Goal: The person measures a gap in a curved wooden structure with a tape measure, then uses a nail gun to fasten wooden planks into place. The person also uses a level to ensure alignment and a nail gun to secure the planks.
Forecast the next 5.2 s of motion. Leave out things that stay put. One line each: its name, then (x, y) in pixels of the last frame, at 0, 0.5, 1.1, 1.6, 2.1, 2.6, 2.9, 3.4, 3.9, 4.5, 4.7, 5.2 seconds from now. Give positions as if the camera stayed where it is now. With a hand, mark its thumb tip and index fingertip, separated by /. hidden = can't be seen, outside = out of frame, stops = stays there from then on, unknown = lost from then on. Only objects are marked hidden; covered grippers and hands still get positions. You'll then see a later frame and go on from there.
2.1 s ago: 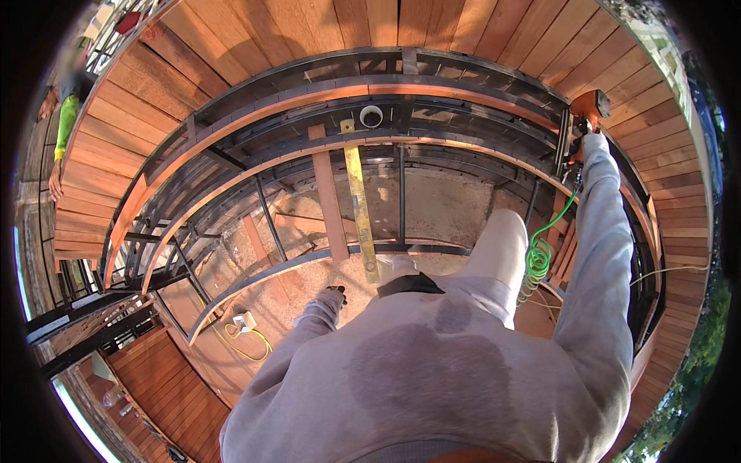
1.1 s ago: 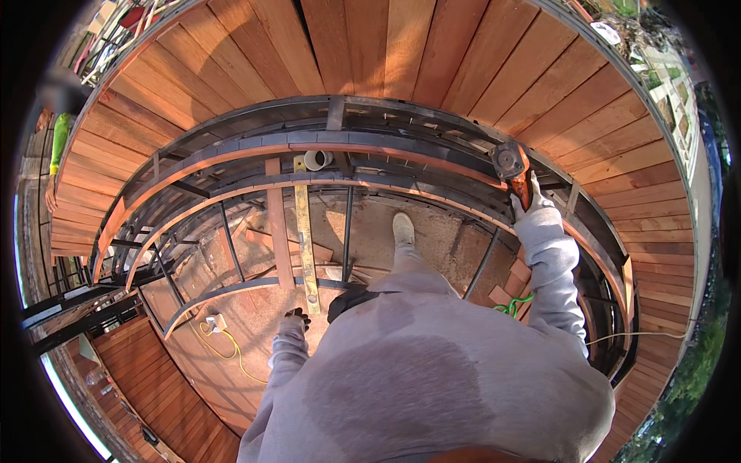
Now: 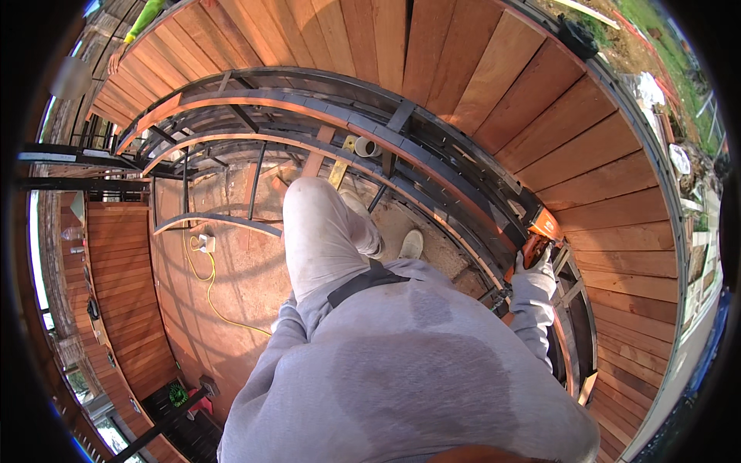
yellow spirit level: (340, 166) (340, 166) (335, 192) (342, 196) (334, 190) (316, 208) (316, 208) (316, 208) (341, 192) (308, 254) (298, 183) (543, 246)
reddish-brown wooden plank: (425, 49) (425, 49) (425, 49) (425, 49) (425, 49) (425, 49) (425, 49) (425, 49) (425, 49) (425, 49) (425, 49) (420, 24)
left hand: (303, 293)/(302, 292) (328, 126)/(329, 117) (327, 245)/(312, 235) (323, 254)/(322, 254) (319, 231)/(321, 228) (323, 296)/(333, 292) (342, 262)/(350, 256) (355, 244)/(359, 238) (337, 244)/(334, 246) (313, 300)/(307, 297) (304, 261)/(305, 253) (444, 62)/(452, 21)
right hand: (520, 253)/(550, 243) (467, 194)/(488, 174) (484, 201)/(490, 176) (471, 203)/(488, 180) (469, 201)/(485, 177) (421, 294)/(409, 260) (411, 285)/(404, 248) (426, 278)/(417, 253) (459, 195)/(456, 166) (448, 201)/(452, 174) (429, 191)/(444, 161) (528, 236)/(530, 223)

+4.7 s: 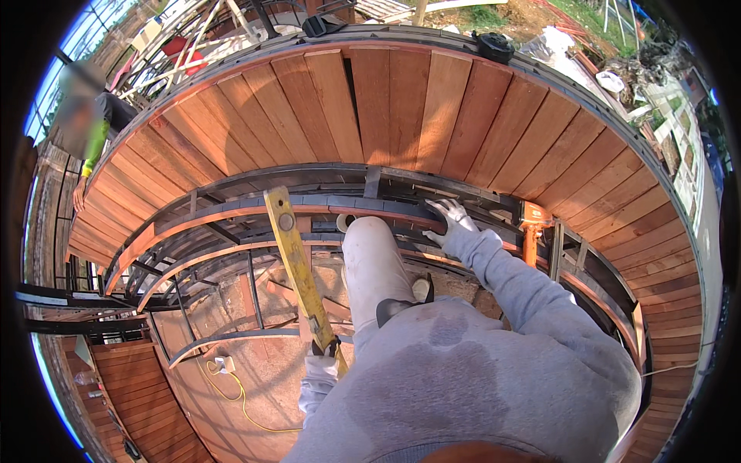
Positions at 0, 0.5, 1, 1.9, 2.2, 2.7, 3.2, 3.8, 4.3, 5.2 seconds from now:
yellow spirit level: (301, 275) (546, 231) (554, 252) (536, 250) (531, 250) (529, 242) (524, 236) (532, 240) (508, 154) (427, 105)
reddish-brown wooden plank: (373, 106) (367, 90) (366, 109) (346, 126) (280, 170) (252, 224) (243, 213) (255, 200) stops
left hand: (333, 345)/(330, 338) (404, 118)/(399, 79) (385, 81)/(379, 41) (313, 98)/(309, 79) (201, 194)/(205, 198) (249, 267)/(255, 267) (289, 243)/(286, 245) (289, 205)/(297, 210) (363, 154)/(358, 148) (418, 160)/(404, 114)
right hand: (425, 237)/(426, 205) (528, 231)/(523, 220) (528, 256)/(535, 237) (523, 249)/(526, 236) (526, 245)/(533, 224) (524, 237)/(529, 218) (520, 226)/(520, 211) (522, 239)/(522, 228) (496, 173)/(492, 155) (421, 128)/(423, 107)

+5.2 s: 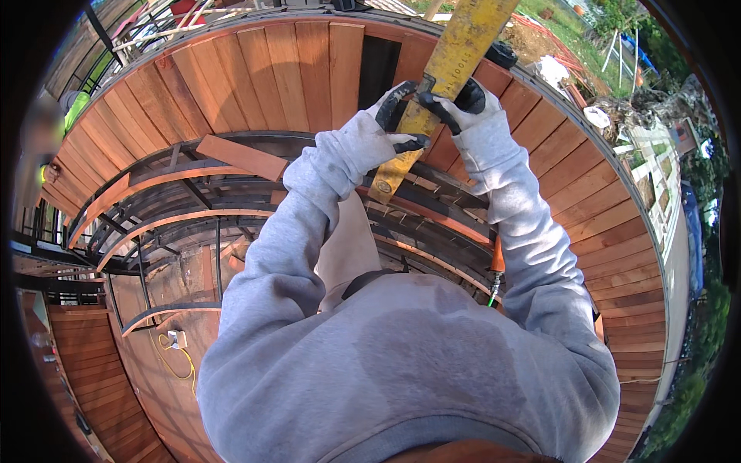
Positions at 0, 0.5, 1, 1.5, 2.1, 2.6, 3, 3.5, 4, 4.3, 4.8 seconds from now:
yellow spirit level: (440, 83) (373, 63) (389, 56) (384, 49) (389, 51) (390, 47) (390, 46) (396, 39) (395, 39) (395, 39) (395, 48)
left hand: (419, 133)/(413, 91) (391, 87)/(367, 61) (405, 84)/(382, 63) (398, 79)/(381, 61) (400, 84)/(382, 62) (402, 84)/(382, 63) (400, 89)/(381, 74) (400, 88)/(382, 75) (398, 88)/(383, 76) (400, 88)/(384, 76) (403, 90)/(387, 71)
right hand: (431, 102)/(434, 86) (439, 62)/(439, 34) (445, 63)/(444, 42) stops

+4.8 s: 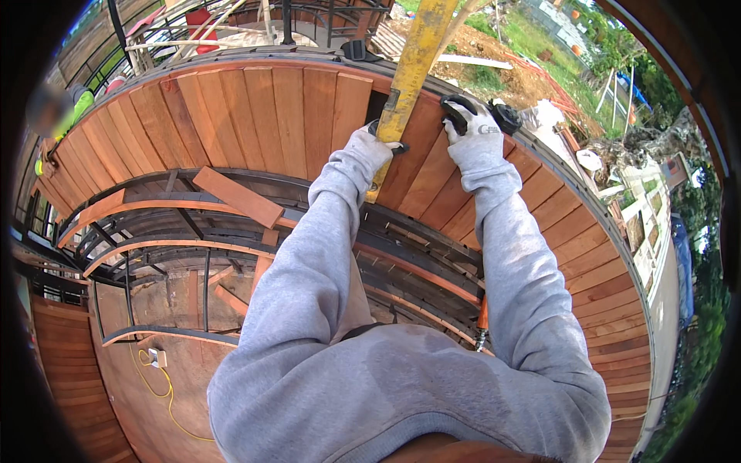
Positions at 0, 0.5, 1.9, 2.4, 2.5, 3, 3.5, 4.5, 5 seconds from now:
yellow spirit level: (402, 102) (403, 98) (398, 109) (398, 103) (400, 103) (400, 101) (401, 98) (412, 88) (409, 91)

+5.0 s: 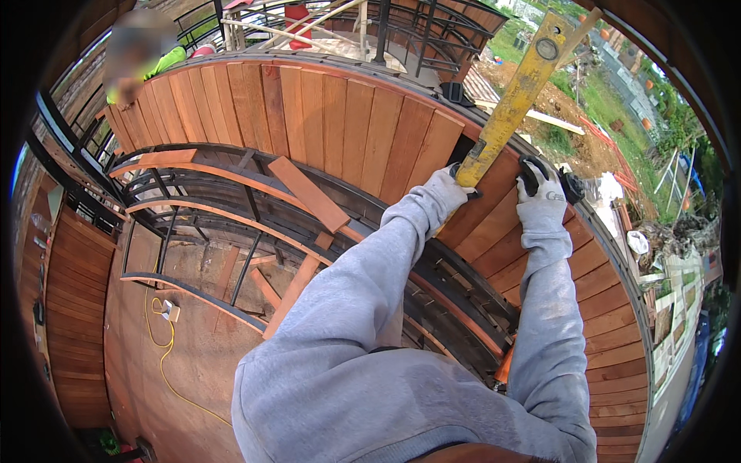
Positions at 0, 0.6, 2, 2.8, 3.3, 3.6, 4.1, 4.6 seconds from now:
yellow spirit level: (491, 141) (402, 132) (371, 245) (380, 226) (478, 149) stops
left hand: (478, 192)/(470, 174) (439, 201)/(429, 180) (388, 259)/(385, 251) (402, 265)/(391, 247) (467, 195)/(460, 172) (476, 192)/(468, 172) (478, 192)/(470, 170) (476, 193)/(465, 168)
right hand: (521, 181)/(527, 159) (515, 180)/(526, 157) (514, 181)/(534, 149) (520, 182)/(525, 162) (526, 182)/(536, 172) (523, 182)/(535, 168) (521, 181)/(533, 160) (521, 181)/(530, 162)

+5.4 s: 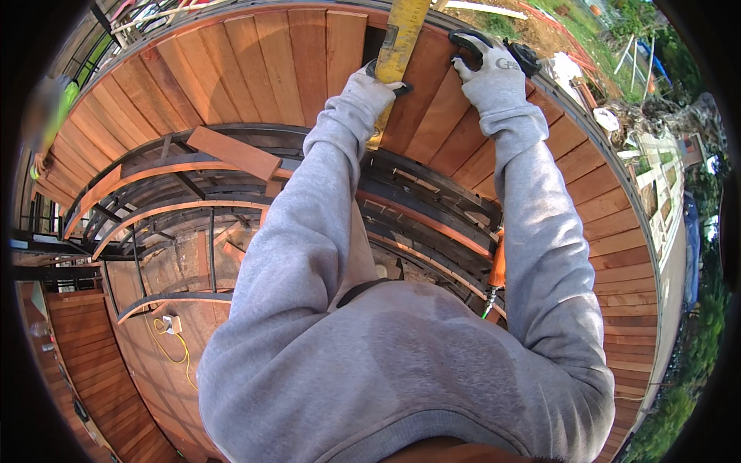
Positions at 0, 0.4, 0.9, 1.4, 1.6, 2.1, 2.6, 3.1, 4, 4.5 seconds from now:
yellow spirit level: (397, 49) (398, 45) (397, 42) (396, 51) (388, 52) (382, 50) (382, 38) (388, 44) (308, 101) (289, 174)
reddish-brown wooden plank: (418, 95) (418, 95) (418, 95) (418, 95) (418, 95) (418, 95) (418, 95) (418, 95) (383, 174) (508, 133)
left hand: (405, 86)/(397, 68) (405, 86)/(394, 70) (408, 86)/(396, 67) (407, 86)/(394, 70) (403, 84)/(388, 69) (401, 85)/(388, 71) (400, 84)/(388, 71) (403, 85)/(388, 67) (375, 193)/(372, 167) (352, 221)/(345, 210)
right hand: (456, 57)/(460, 35) (472, 58)/(476, 21) (469, 58)/(476, 28) (468, 60)/(483, 36) (457, 100)/(467, 66) (425, 253)/(437, 223) (425, 252)/(436, 222) (425, 253)/(439, 221) (409, 263)/(407, 230) (491, 200)/(494, 163)

